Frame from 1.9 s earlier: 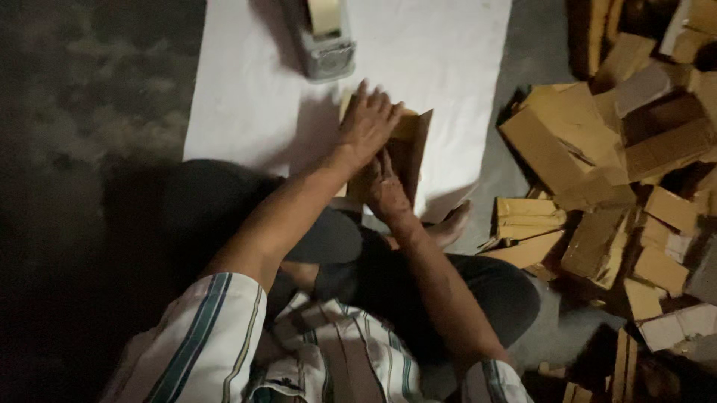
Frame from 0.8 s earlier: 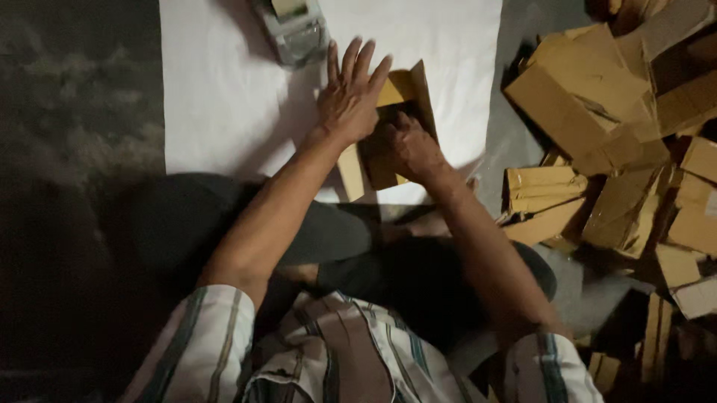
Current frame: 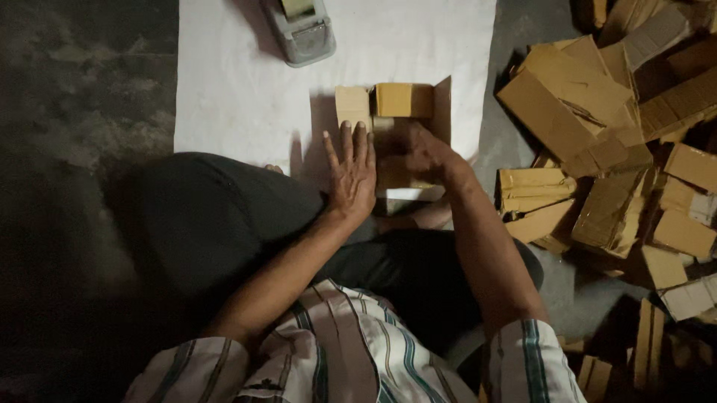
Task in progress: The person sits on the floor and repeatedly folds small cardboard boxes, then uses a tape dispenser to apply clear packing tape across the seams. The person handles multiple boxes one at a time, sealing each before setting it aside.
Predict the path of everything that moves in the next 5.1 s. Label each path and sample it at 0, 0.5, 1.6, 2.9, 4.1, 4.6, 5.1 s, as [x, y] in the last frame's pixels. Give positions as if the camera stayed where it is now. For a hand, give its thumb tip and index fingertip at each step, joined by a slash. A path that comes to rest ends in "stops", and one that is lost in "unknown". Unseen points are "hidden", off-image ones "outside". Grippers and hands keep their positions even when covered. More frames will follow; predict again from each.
small brown cardboard box: [398, 134] [400, 132] [410, 133] [388, 120] [387, 118] [388, 112] [398, 103]
left hand: [361, 177]/[367, 134] [363, 172]/[369, 130] [373, 134]/[360, 130] [381, 129]/[363, 87] [376, 128]/[377, 90] [380, 126]/[366, 87] [381, 159]/[387, 95]
right hand: [392, 156]/[392, 146] [403, 158]/[404, 150] [426, 126]/[445, 98] [387, 134]/[438, 99] [383, 139]/[417, 103] [385, 141]/[423, 111] [412, 124]/[434, 110]

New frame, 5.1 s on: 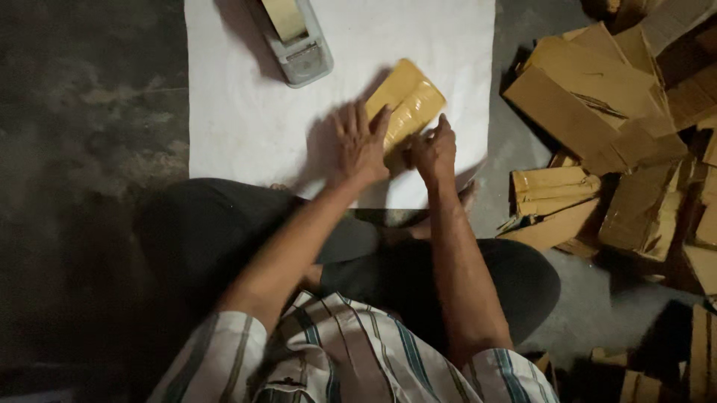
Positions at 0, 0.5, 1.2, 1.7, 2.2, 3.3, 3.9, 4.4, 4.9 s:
small brown cardboard box: [399, 114] [394, 100] [387, 97] [363, 97] [381, 107] [400, 100] stops
left hand: [386, 172]/[386, 109] [378, 134]/[367, 91] [374, 124]/[354, 86] [357, 112]/[344, 76] [354, 116]/[341, 84] [369, 119]/[343, 87] [373, 125]/[354, 88] [379, 126]/[366, 83] [364, 123]/[353, 78]
right hand: [415, 133]/[438, 116] [432, 113]/[455, 90] [429, 108]/[448, 81] [377, 91]/[393, 62] [292, 42]/[313, 53] [310, 82]/[319, 75] [310, 99]/[322, 85] [425, 92]/[429, 96] [387, 89]/[391, 91]

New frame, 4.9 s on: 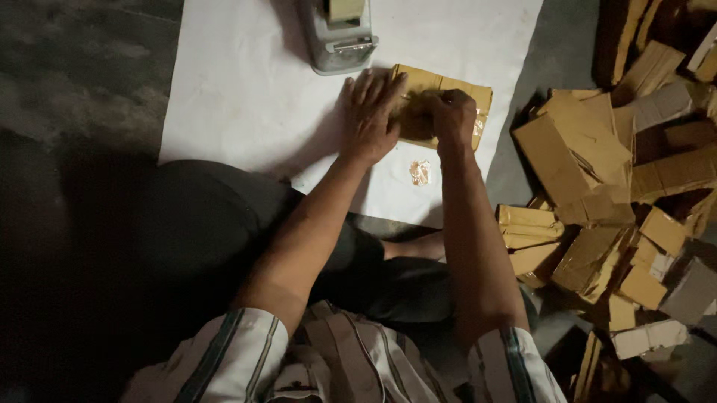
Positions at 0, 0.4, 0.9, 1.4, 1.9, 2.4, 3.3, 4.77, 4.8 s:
left hand: [396, 122]/[403, 74] [407, 95]/[400, 67] [412, 91]/[391, 64] [439, 126]/[426, 73] [446, 141]/[433, 74] [365, 92]/[361, 88] [309, 69]/[332, 58] [485, 112]/[480, 112] [485, 108]/[480, 112]
right hand: [428, 95]/[428, 97] [423, 97]/[431, 107] [453, 100]/[441, 111] [462, 149]/[478, 136] [439, 143]/[469, 115] [427, 99]/[429, 91] [356, 56]/[371, 49] [487, 121]/[500, 117] [488, 119]/[503, 115]

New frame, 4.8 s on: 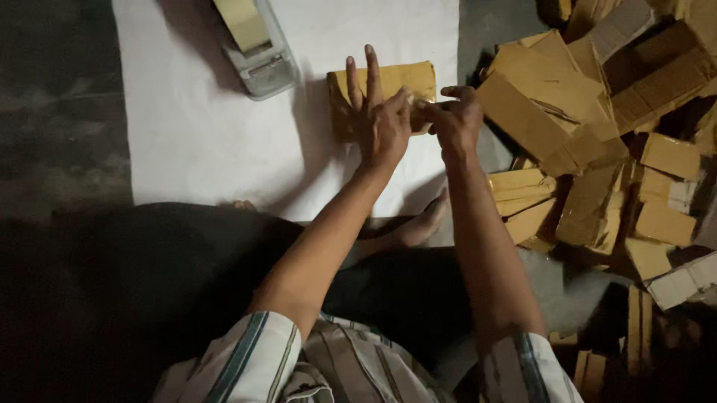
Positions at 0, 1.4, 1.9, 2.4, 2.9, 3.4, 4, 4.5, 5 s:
small brown cardboard box: [382, 102] [378, 103] [380, 110] [370, 105] [348, 148] [336, 160] [311, 171] stops
left hand: [411, 95]/[409, 101] [355, 107]/[349, 68] [351, 112]/[330, 74] [337, 102]/[306, 69] [353, 163]/[298, 118] [340, 144]/[315, 98] [274, 121]/[272, 116] [238, 109]/[255, 101] [250, 98]/[261, 100]
right hand: [424, 104]/[440, 95] [363, 134]/[390, 92] [406, 105]/[429, 87] [437, 102]/[427, 84] [412, 99]/[406, 94] [370, 112]/[361, 106] [244, 66]/[259, 69] [248, 88]/[262, 87] [251, 91]/[268, 90]

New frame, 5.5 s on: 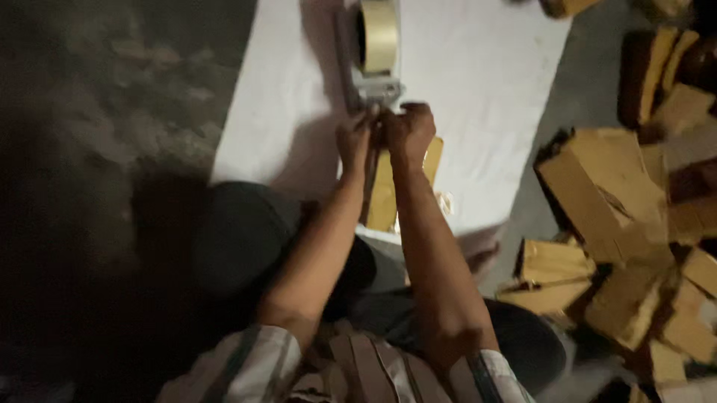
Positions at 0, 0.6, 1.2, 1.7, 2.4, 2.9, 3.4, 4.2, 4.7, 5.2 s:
small brown cardboard box: [398, 185] [399, 169] [406, 169] [400, 173] [396, 166] [392, 168] [391, 166] [402, 162] [423, 165] [434, 154]
left hand: [377, 110]/[381, 114] [418, 151]/[398, 126] [418, 187]/[394, 143] [424, 204]/[409, 139] [407, 203]/[415, 135] [411, 211]/[418, 140] [411, 213]/[419, 144] [391, 165]/[344, 141] [400, 140]/[388, 118] [369, 124]/[391, 119]
right hand: [389, 110]/[402, 110] [421, 125]/[419, 128] [416, 124]/[417, 122] [421, 116]/[426, 115] [428, 119]/[431, 123] [434, 118]/[436, 117] [438, 140]/[435, 128] [453, 169]/[461, 158] [484, 180]/[482, 165] [557, 181]/[521, 173]

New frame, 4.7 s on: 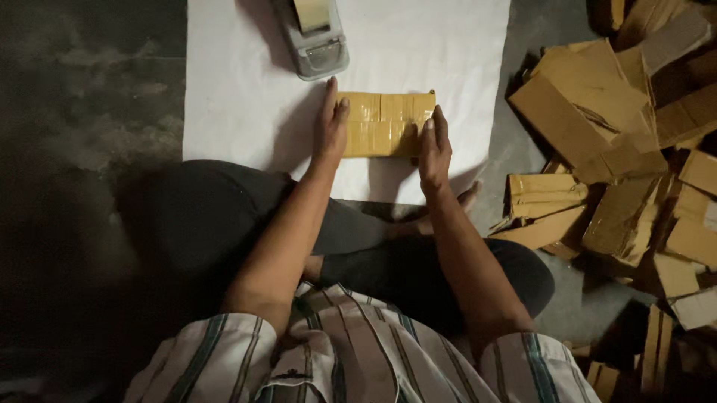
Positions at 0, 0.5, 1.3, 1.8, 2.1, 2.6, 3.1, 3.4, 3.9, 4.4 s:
small brown cardboard box: [385, 124] [395, 110] [410, 118] [399, 120] [409, 125] [415, 117] [416, 118] [409, 119] stops
left hand: [346, 100]/[333, 80] [298, 86]/[327, 78] [378, 111]/[356, 83] [362, 109]/[351, 82] [361, 114]/[356, 86] [406, 150]/[382, 83] [403, 129]/[382, 90] [386, 127]/[381, 95] [397, 129]/[381, 87] [374, 130]/[350, 108]
right hand: [435, 124]/[438, 110] [515, 111]/[482, 112] [429, 120]/[464, 102] [394, 115]/[422, 91] [388, 115]/[418, 82] [427, 122]/[462, 100] [425, 139]/[455, 123] [418, 137]/[448, 114] [407, 91]/[425, 75] [449, 120]/[460, 108]

